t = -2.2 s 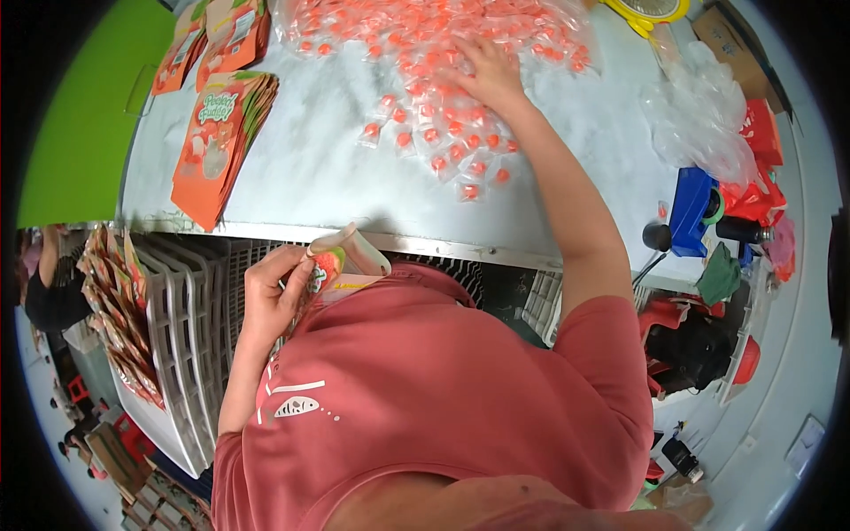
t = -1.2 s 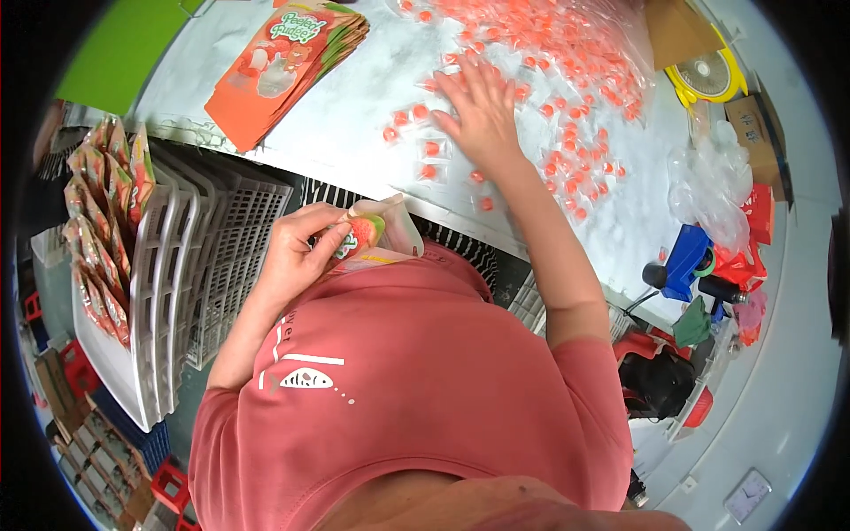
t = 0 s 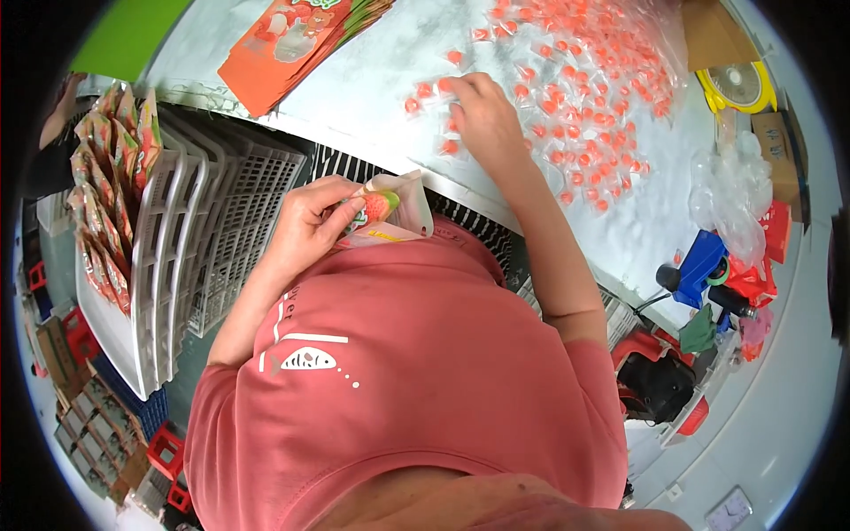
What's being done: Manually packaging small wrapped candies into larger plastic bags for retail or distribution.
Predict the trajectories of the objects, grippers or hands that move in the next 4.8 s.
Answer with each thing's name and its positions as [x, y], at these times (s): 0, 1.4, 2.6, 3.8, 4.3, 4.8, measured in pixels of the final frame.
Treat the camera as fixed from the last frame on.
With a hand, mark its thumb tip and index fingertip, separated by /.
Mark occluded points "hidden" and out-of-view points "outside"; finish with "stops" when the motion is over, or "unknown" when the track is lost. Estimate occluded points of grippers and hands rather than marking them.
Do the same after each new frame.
bunch of wrapped red candies: [436, 113] [383, 110] [361, 103] stops
bunch of wrapped red candies: hidden hidden [461, 57] [446, 58] [399, 72] [394, 69]
right hand: [454, 104]/[449, 79] [363, 115]/[360, 81] [493, 66]/[480, 53] [515, 61]/[519, 50] [389, 67]/[397, 43] [565, 110]/[564, 88]

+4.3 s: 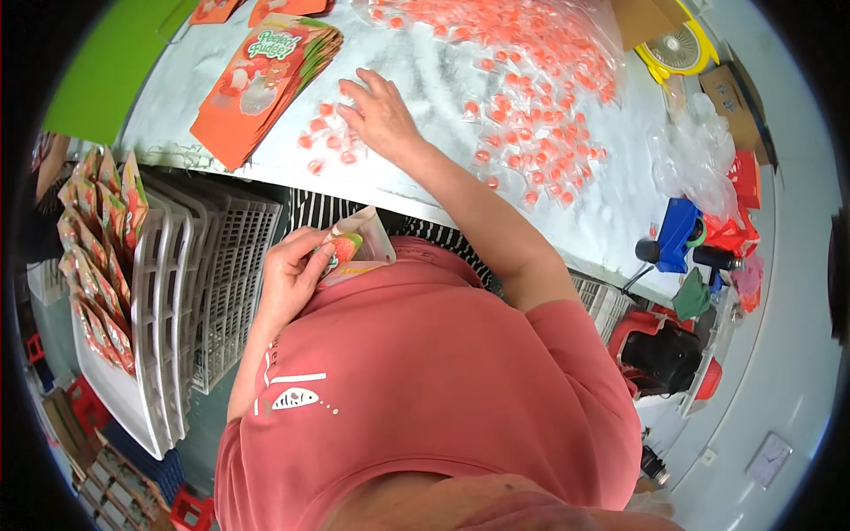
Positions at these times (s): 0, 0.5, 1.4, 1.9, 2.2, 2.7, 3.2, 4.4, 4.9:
bunch of wrapped red candies: hidden hidden hidden hidden [469, 91] [470, 91] [465, 90] [398, 91] [398, 91]
right hand: [346, 107]/[350, 82] [515, 116]/[511, 95] [502, 112]/[508, 92] [484, 77]/[482, 56] [478, 93]/[479, 72] [469, 106]/[483, 85] [468, 101]/[484, 81] [515, 172]/[516, 152] [529, 163]/[527, 149]

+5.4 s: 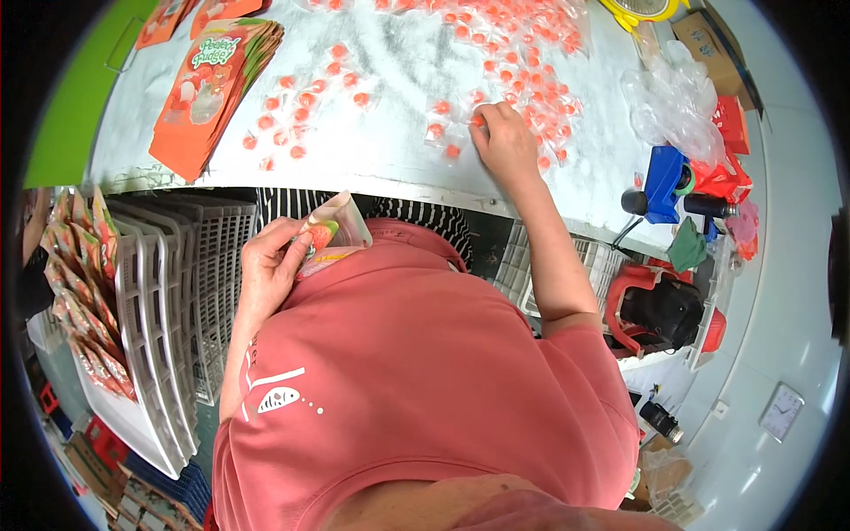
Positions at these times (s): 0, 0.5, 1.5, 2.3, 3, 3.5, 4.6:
orange and green candy pouch: [328, 235] [328, 238] [327, 237] [324, 237] [316, 221] [324, 210] [330, 209]
bunch of wrapped red candies: [457, 123] [454, 126] [390, 123] [385, 116] [386, 137] [379, 152] [348, 157]
left hand: [309, 236]/[313, 225] [308, 238]/[313, 227] [308, 241]/[312, 231] [306, 238]/[308, 227] [302, 223]/[300, 207] [309, 209]/[308, 198] [317, 209]/[316, 197]
right hand: [480, 127]/[480, 114] [481, 103]/[482, 90] [423, 121]/[435, 87] [361, 119]/[369, 108] [367, 143]/[367, 133] [353, 155]/[353, 148] [339, 130]/[325, 136]

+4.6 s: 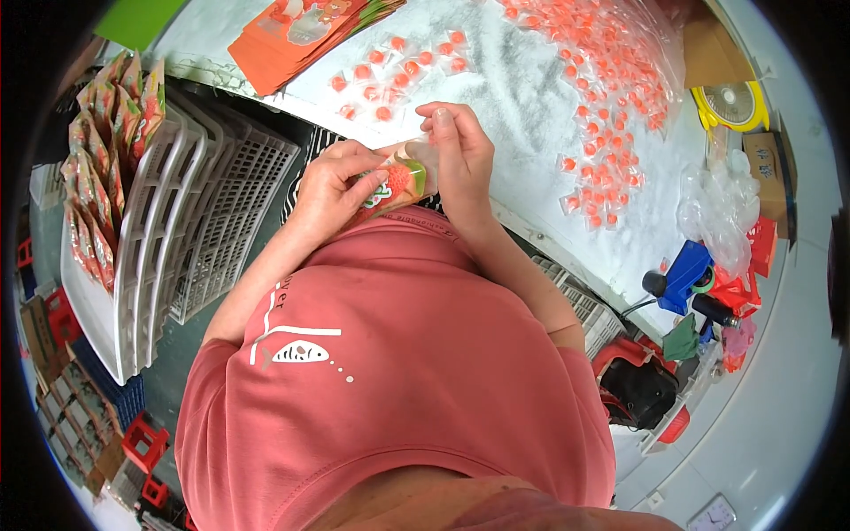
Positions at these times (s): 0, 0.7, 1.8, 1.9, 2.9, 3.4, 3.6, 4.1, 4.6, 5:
bunch of wrapped red candies: [434, 139] hidden [433, 132] [433, 131] hidden hidden hidden [431, 152] [455, 157] [468, 132]
right hand: [442, 111]/[422, 110] [437, 118]/[416, 117] [425, 120]/[417, 103] [422, 122]/[413, 105] [428, 125]/[412, 110] [424, 126]/[404, 118] [421, 128]/[402, 120] [441, 120]/[412, 119] [459, 122]/[447, 104] [480, 93]/[463, 80]

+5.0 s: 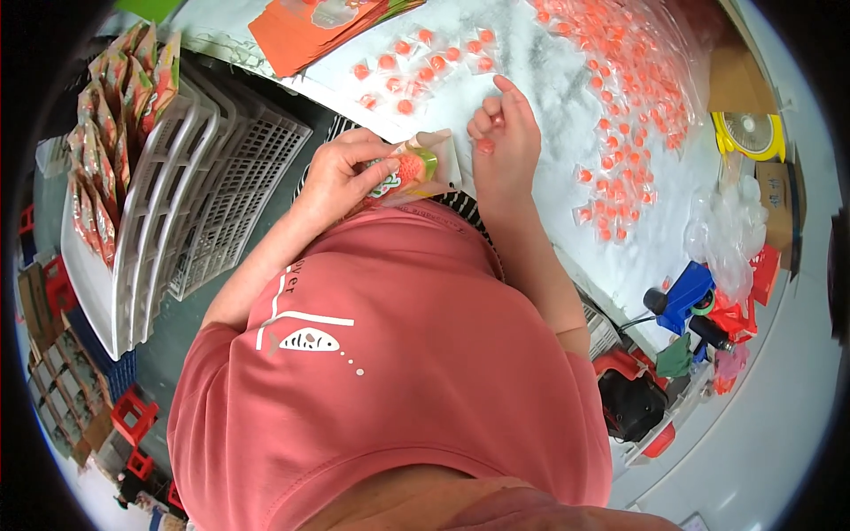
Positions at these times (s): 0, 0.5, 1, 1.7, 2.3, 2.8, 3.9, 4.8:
orange and green candy pouch: [406, 170] [393, 164] [332, 159] [324, 158] [347, 125] [410, 93] [406, 105] [292, 89]
bunch of wrapped red candies: [384, 85] [384, 85] [384, 85] [415, 68] [464, 44] [473, 31] [466, 39] hidden
bunch of wrapped red candies: [428, 54] [428, 54] [428, 54] [441, 62] [467, 41] [472, 32] [467, 41] hidden
bunch of wrapped red candies: [489, 133] [431, 132] hidden hidden hidden hidden hidden hidden
left hand: [394, 166]/[396, 156] [383, 154]/[385, 143] [312, 156]/[316, 141] [307, 155]/[310, 142] [334, 115]/[335, 98] [401, 72]/[403, 59] [407, 85]/[412, 72] [262, 107]/[261, 91]
right hand: [506, 96]/[489, 81] [444, 103]/[425, 84] [389, 120]/[383, 64] [390, 81]/[387, 58] [471, 2]/[466, 5] outside [460, 32]/[451, 14] [394, 83]/[395, 64]

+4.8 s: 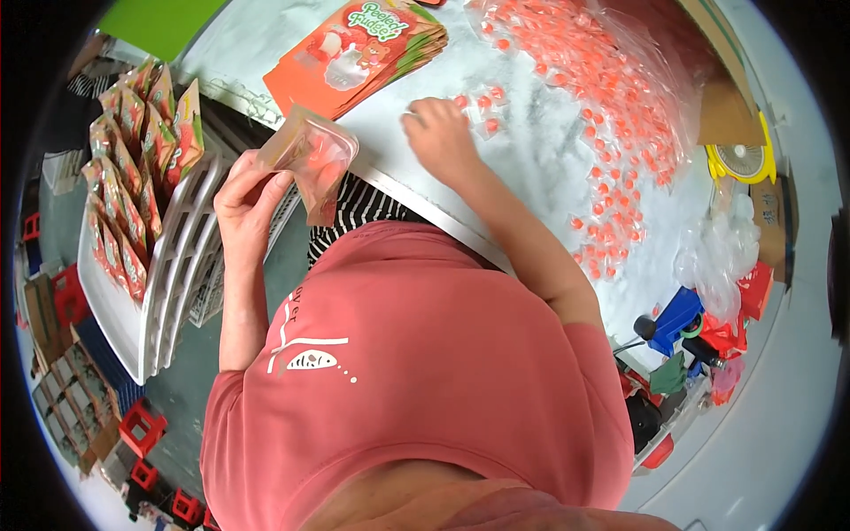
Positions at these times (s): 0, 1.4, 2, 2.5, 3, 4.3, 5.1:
orange and green candy pouch: [316, 161] [374, 154] [424, 171] [427, 178] [429, 188] [394, 198] [400, 211]
bunch of wrapped red candies: [482, 108] [472, 116] [498, 120] hidden hidden hidden hidden
left hand: [289, 177]/[287, 161] [345, 162]/[345, 149] [414, 150]/[417, 134] [418, 159]/[423, 144] [402, 184]/[413, 167] [403, 174]/[412, 157] [412, 203]/[425, 180]
right hand: [404, 139]/[405, 121] [448, 107]/[457, 108] [468, 104]/[472, 84] [462, 133]/[452, 98] [458, 196]/[453, 177] [422, 220]/[413, 201] [423, 244]/[419, 228]

